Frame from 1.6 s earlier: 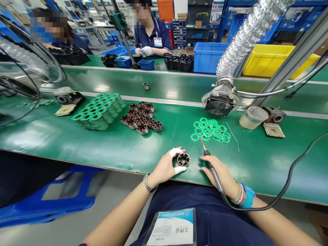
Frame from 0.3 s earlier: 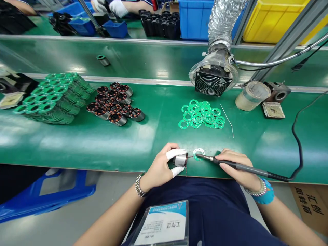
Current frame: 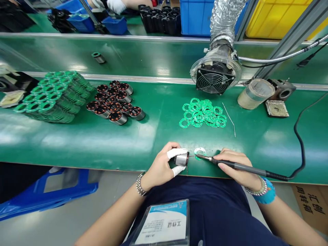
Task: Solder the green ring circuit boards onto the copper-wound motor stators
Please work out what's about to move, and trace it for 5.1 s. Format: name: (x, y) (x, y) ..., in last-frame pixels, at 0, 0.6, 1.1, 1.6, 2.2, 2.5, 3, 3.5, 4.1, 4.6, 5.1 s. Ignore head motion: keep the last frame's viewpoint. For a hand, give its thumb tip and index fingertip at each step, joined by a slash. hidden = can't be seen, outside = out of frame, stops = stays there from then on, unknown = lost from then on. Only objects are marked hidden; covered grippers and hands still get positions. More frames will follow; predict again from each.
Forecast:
soldering iron: (235, 165) (234, 165) (266, 138) (238, 150) (227, 154) (225, 152) (201, 154) (203, 154) (210, 158) (208, 160) (208, 160)
copper-wound motor stator: (181, 159) (182, 158) (181, 159) (181, 156) (189, 154) (189, 154) (189, 155) (189, 157) (191, 155) (190, 156) (188, 156)
green ring circuit board: (200, 153) (200, 153) (200, 153) (200, 153) (205, 151) (205, 147) (188, 154) stops
left hand: (183, 165)/(187, 153) (183, 164)/(187, 152) (183, 164)/(188, 153) (186, 164)/(185, 149) (192, 162)/(188, 146) (192, 163)/(188, 146) (191, 161)/(186, 148) (189, 163)/(189, 152) (189, 163)/(192, 153) (182, 160)/(182, 152) (181, 155)/(183, 153)
right hand: (219, 163)/(213, 161) (219, 164)/(213, 161) (251, 132)/(249, 125) (227, 147)/(223, 140) (204, 156)/(209, 140) (204, 152)/(207, 137) (187, 166)/(185, 147) (188, 167)/(186, 146) (194, 163)/(194, 149) (192, 162)/(191, 149) (191, 162)/(190, 148)

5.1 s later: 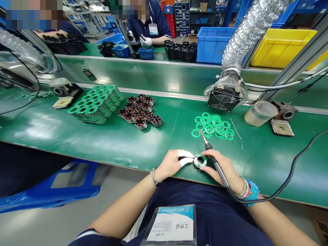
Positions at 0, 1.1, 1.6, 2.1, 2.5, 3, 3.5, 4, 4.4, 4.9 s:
soldering iron: (217, 167) (227, 167) (238, 171) (238, 171) (234, 166) (215, 163) (214, 167) (217, 167) (236, 175) (236, 176)
left hand: (193, 160)/(194, 160) (197, 157)/(194, 157) (196, 157)/(194, 157) (197, 157)/(194, 158) (197, 156)/(194, 157) (193, 161)/(195, 158) (200, 164)/(196, 163) (198, 161)/(195, 164) stops
right hand: (202, 168)/(202, 155) (213, 160)/(209, 155) (219, 167)/(214, 162) (218, 166)/(213, 162) (220, 164)/(215, 156) (201, 165)/(198, 153) (204, 162)/(199, 156) (205, 160)/(200, 153) (221, 171)/(214, 164) (219, 172)/(213, 168)

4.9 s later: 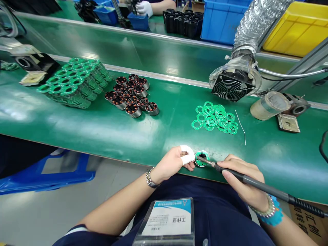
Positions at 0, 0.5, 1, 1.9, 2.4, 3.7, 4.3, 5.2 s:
soldering iron: (245, 178) (219, 166) (217, 169) (236, 180) (243, 187) (303, 144) (220, 171) (227, 173)
left hand: (197, 158)/(194, 160) (196, 158)/(195, 159) (199, 166)/(195, 165) (196, 160)/(192, 162) stops
right hand: (224, 172)/(217, 168) (207, 165)/(198, 156) (203, 167)/(202, 153) (216, 170)/(211, 160) (222, 179)/(213, 174) (281, 129)/(277, 123) (203, 168)/(203, 156) (210, 170)/(216, 152)

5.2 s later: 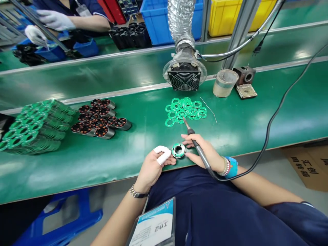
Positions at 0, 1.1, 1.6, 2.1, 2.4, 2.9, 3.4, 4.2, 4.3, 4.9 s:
soldering iron: (200, 151) (197, 151) (201, 148) (197, 151) (194, 151) (193, 150) (193, 151) (194, 151) (194, 151) (192, 153)
left hand: (172, 153)/(170, 153) (177, 156)/(179, 152) (178, 157)/(180, 152) (175, 158)/(175, 149) (170, 159)/(172, 151) (167, 160)/(171, 154) (170, 157)/(172, 155) (178, 151)/(174, 154) (177, 150)/(174, 150) (172, 147)/(173, 151)
right hand: (187, 155)/(184, 138) (185, 155)/(184, 137) (186, 152)/(186, 137) (182, 155)/(178, 145) (182, 154)/(177, 145) stops

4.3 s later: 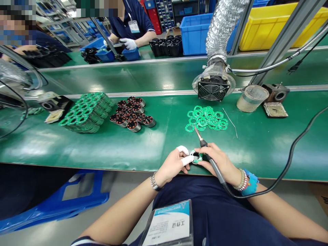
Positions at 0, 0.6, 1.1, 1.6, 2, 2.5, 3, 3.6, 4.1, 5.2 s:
left hand: (196, 157)/(191, 156) (190, 153)/(190, 157) (183, 160)/(187, 157) (185, 159)/(188, 156) (187, 156)/(187, 162) (184, 159)/(186, 156) (189, 155)/(188, 159) (192, 152)/(190, 149) (189, 152)/(189, 151) (186, 160)/(188, 163)

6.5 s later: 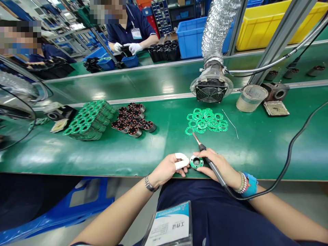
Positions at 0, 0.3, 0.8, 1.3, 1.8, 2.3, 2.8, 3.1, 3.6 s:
soldering iron: (212, 165) (212, 165) (212, 166) (232, 149) (238, 136) (236, 133) (217, 159) (216, 164) (221, 164)
copper-wound motor stator: (196, 163) (197, 162) (197, 163) (184, 132) (166, 88) (158, 91) stops
green ring circuit board: (196, 161) (197, 161) (197, 162) (183, 130) (166, 84) (157, 88) stops
copper-wound motor stator: (150, 126) (150, 126) (150, 126) (150, 126) (150, 126) (150, 126) (152, 131) (179, 154) (182, 155)
green ring circuit board: hidden hidden hidden hidden (223, 121) (224, 127) (207, 154) (203, 157) (204, 158)
left hand: (190, 163)/(188, 165) (191, 164)/(188, 163) (196, 161)/(192, 155) (189, 138)/(186, 127) (171, 88)/(165, 85) (159, 116)/(152, 106) (156, 137)/(157, 133) (184, 165)/(181, 152) (187, 164)/(181, 151)
right hand: (199, 168)/(196, 156) (199, 168)/(196, 156) (199, 168)/(196, 156) (215, 147)/(217, 138) (225, 134)/(226, 126) (227, 132)/(226, 122) (212, 157)/(205, 149) (207, 162)/(201, 153) (209, 162)/(206, 152)

